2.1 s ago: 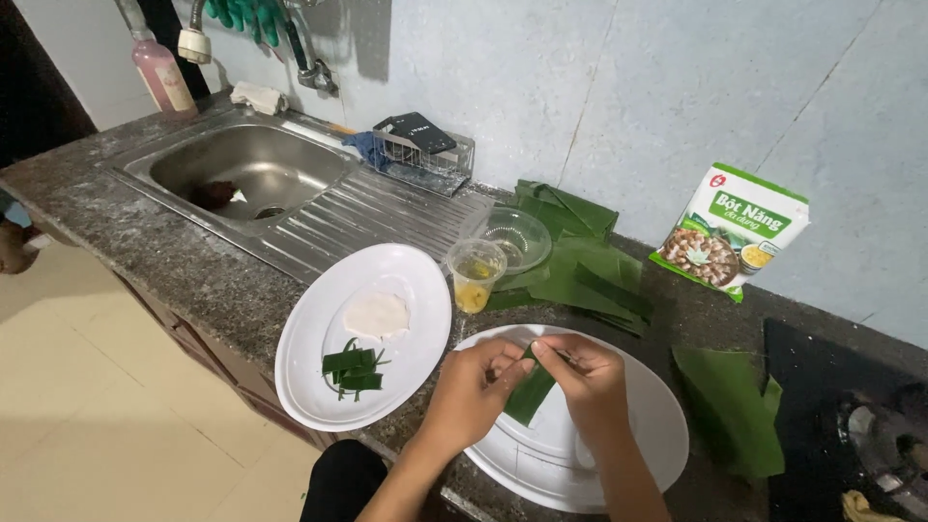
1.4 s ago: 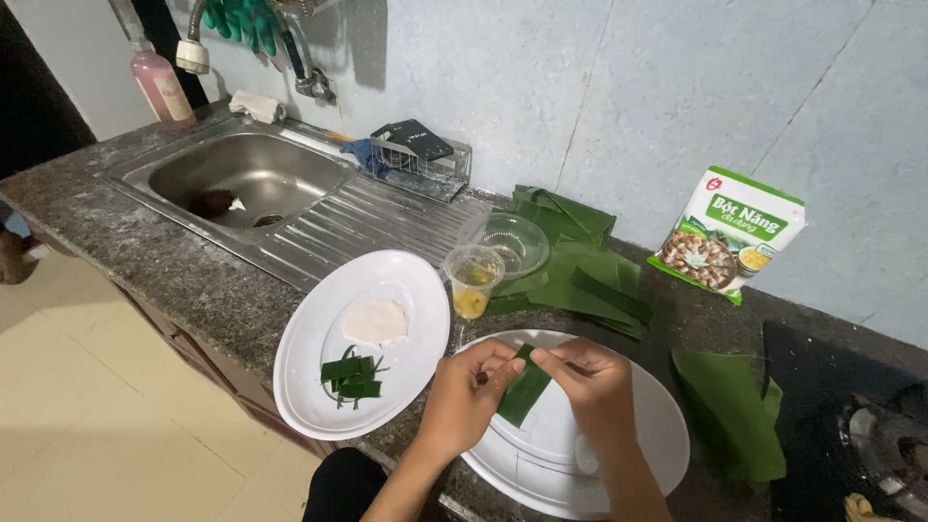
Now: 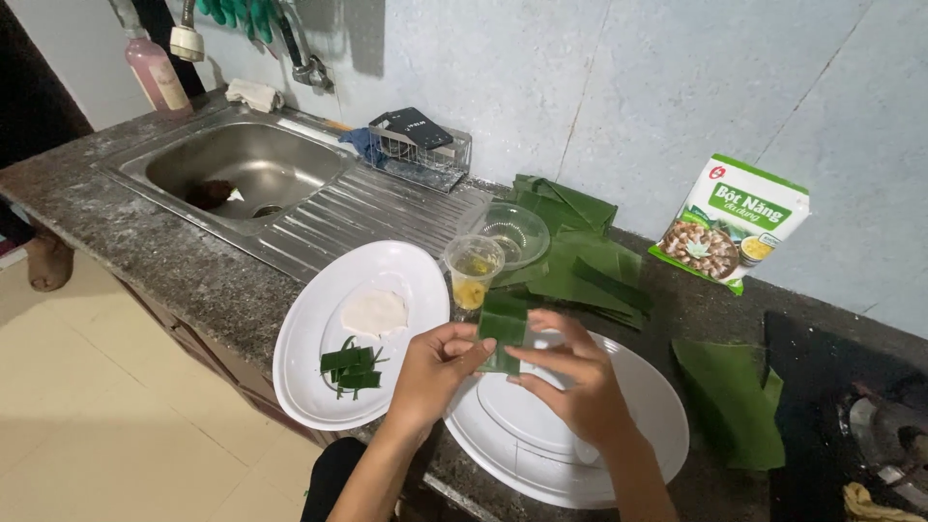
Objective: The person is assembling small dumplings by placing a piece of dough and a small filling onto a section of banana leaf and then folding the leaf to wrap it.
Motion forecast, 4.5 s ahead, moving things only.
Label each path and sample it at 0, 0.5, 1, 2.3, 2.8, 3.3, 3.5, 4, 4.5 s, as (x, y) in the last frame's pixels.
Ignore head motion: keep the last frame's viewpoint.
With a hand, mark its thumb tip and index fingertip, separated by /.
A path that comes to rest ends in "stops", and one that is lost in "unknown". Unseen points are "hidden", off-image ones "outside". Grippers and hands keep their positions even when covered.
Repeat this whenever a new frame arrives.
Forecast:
green banana leaf strip: (502, 335) (519, 368) (510, 355) (506, 378) stops
left hand: (493, 345)/(492, 336) (505, 382)/(506, 361) (507, 371)/(498, 326) (508, 366)/(509, 355) (510, 363)/(504, 334) (512, 363)/(497, 336) (505, 359)/(493, 334) (509, 354)/(498, 326) (502, 348)/(489, 326)
right hand: (514, 379)/(509, 349) (567, 332)/(558, 330) (535, 363)/(535, 326) (523, 366)/(517, 362) (523, 365)/(517, 365) (521, 365)/(513, 366) (524, 363)/(513, 360) (525, 360)/(524, 361) (531, 354)/(529, 358)

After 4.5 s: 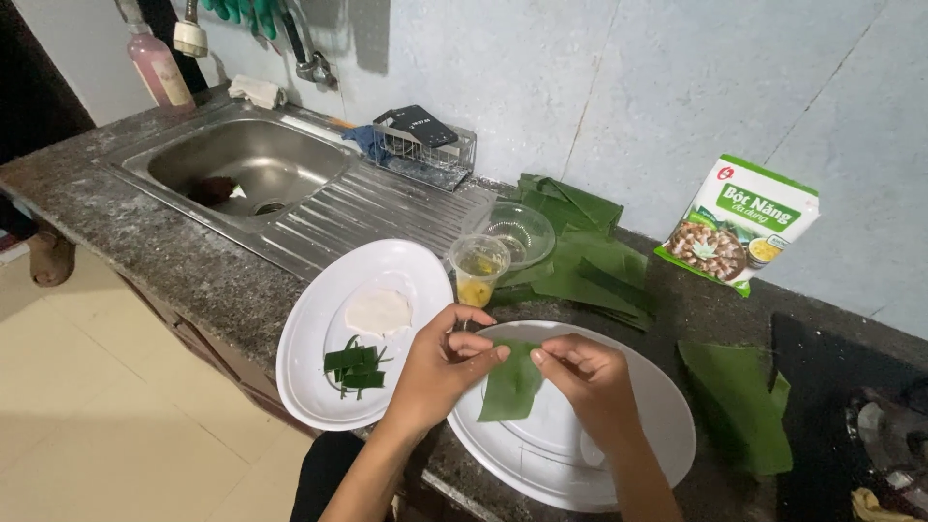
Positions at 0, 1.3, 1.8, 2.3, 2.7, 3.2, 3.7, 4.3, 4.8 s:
green banana leaf strip: (512, 381) (524, 404) (527, 403) (519, 393) (513, 389) (507, 377) (520, 398) (511, 381) (493, 397)
left hand: (506, 349)/(494, 327) (527, 381)/(516, 339) (540, 393)/(533, 343) (533, 392)/(525, 343) (527, 386)/(517, 339) (516, 373)/(506, 327) (531, 397)/(528, 340) (512, 362)/(496, 357) (503, 374)/(492, 374)
right hand: (536, 355)/(533, 359) (524, 359)/(515, 357) (528, 357)/(520, 359) (529, 359)/(522, 356) (526, 354)/(537, 374) (536, 350)/(536, 360) (522, 360)/(517, 362) (531, 356)/(532, 353) (528, 370)/(512, 354)

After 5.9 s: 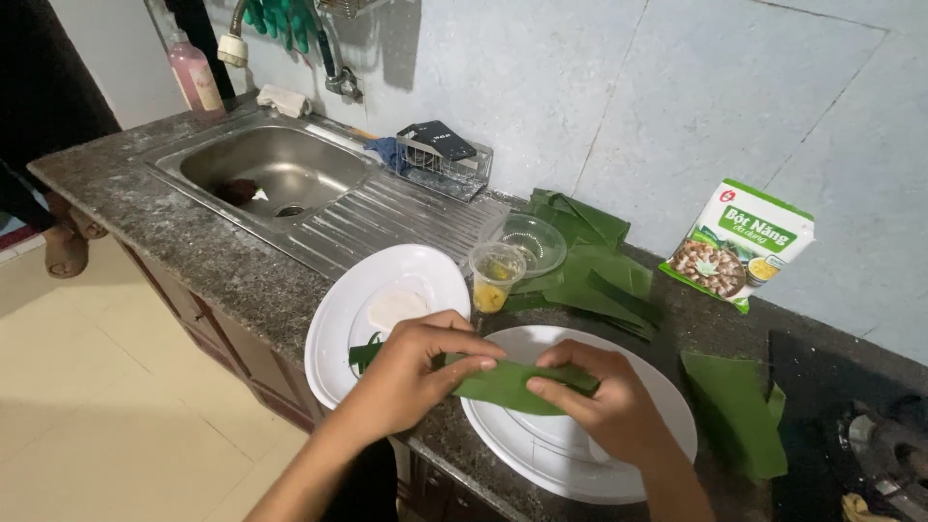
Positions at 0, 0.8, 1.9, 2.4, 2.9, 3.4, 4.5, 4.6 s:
left hand: (493, 366)/(507, 351) (487, 368)/(480, 378) (495, 350)/(496, 366) (497, 385)/(487, 379) (495, 379)/(493, 380) (493, 395)/(505, 382) (497, 415)/(503, 396) (500, 420)/(495, 413)
right hand: (532, 381)/(537, 385) (497, 372)/(493, 384) (503, 358)/(505, 376) (500, 369)/(506, 378) (508, 368)/(504, 373) (506, 377)/(509, 388) (506, 400)/(510, 404) (505, 415)/(503, 413)

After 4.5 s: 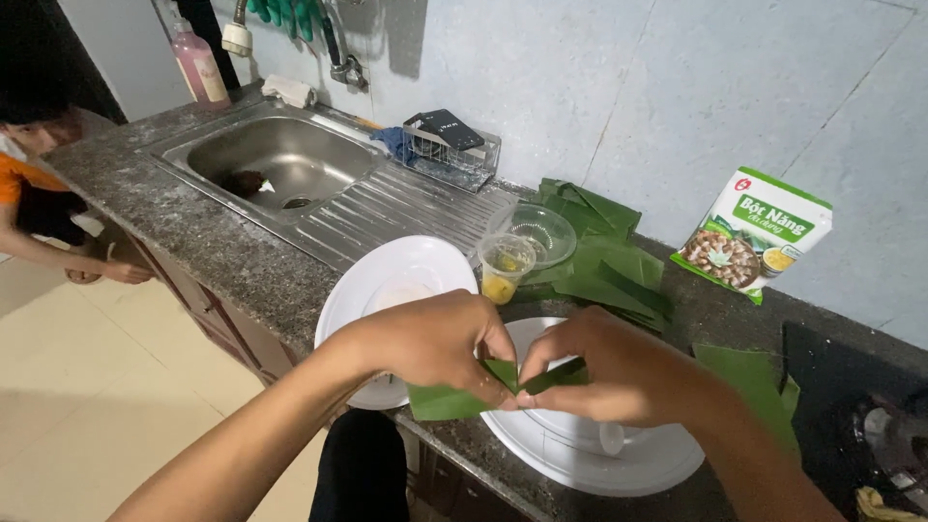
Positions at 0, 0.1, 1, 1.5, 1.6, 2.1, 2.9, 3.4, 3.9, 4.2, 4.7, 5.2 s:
green banana leaf strip: (518, 389) (518, 392) (525, 392) (527, 392) (531, 390) (541, 383) (627, 344) (642, 361) (579, 362) (549, 366) (549, 394) (557, 391)
green banana leaf piece: hidden hidden (474, 380) (481, 378) (483, 376) (479, 369) (491, 372) (564, 326) (584, 316) stops
white plastic spoon: (612, 436) (612, 436) (612, 436) (612, 436) (612, 436) (612, 436) (612, 436) (612, 436) (612, 436) (612, 436) (644, 312) (554, 215)
left hand: (513, 413)/(519, 393) (516, 419)/(510, 411) (514, 411)/(518, 407) (521, 416)/(517, 409) (521, 409)/(523, 404) (517, 397)/(512, 392) (516, 348)/(523, 348) (555, 310)/(557, 295) (564, 365)/(564, 345) (528, 379)/(526, 360) (524, 402)/(547, 383) (550, 406)/(538, 377)
right hand: (522, 398)/(526, 402) (521, 414)/(519, 411) (523, 412)/(532, 403) (524, 412)/(529, 408) (525, 407)/(527, 404) (530, 395)/(527, 389) (604, 337)/(599, 329) (663, 346)/(662, 337) (617, 362)/(607, 363) (608, 398)/(625, 392) (648, 321)/(643, 323) (554, 231)/(558, 243)

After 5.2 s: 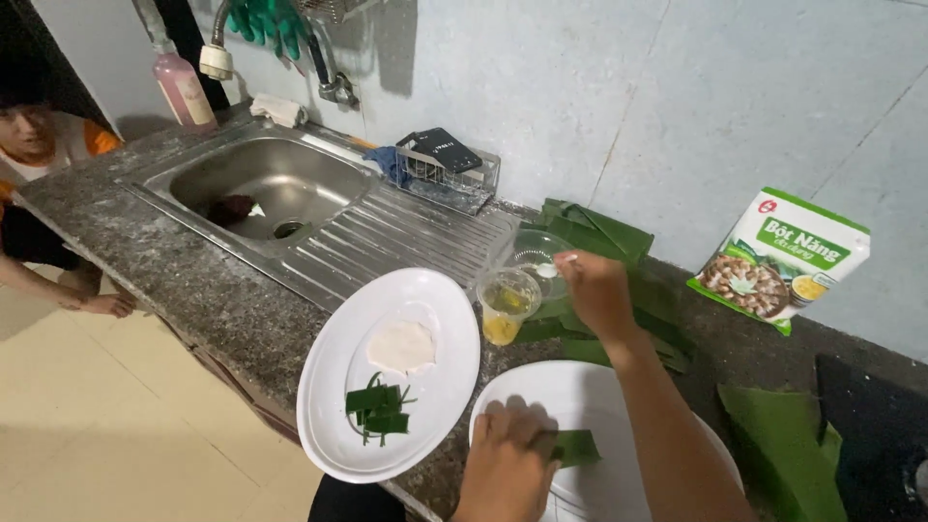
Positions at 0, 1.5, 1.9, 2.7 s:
white plastic spoon: (561, 267) (619, 433) (615, 426) (614, 420)
left hand: (560, 464)/(545, 432) (556, 506)/(560, 476) stops
right hand: (559, 261)/(564, 273) (636, 414)/(626, 418) (628, 411)/(622, 416) (627, 408)/(619, 409)

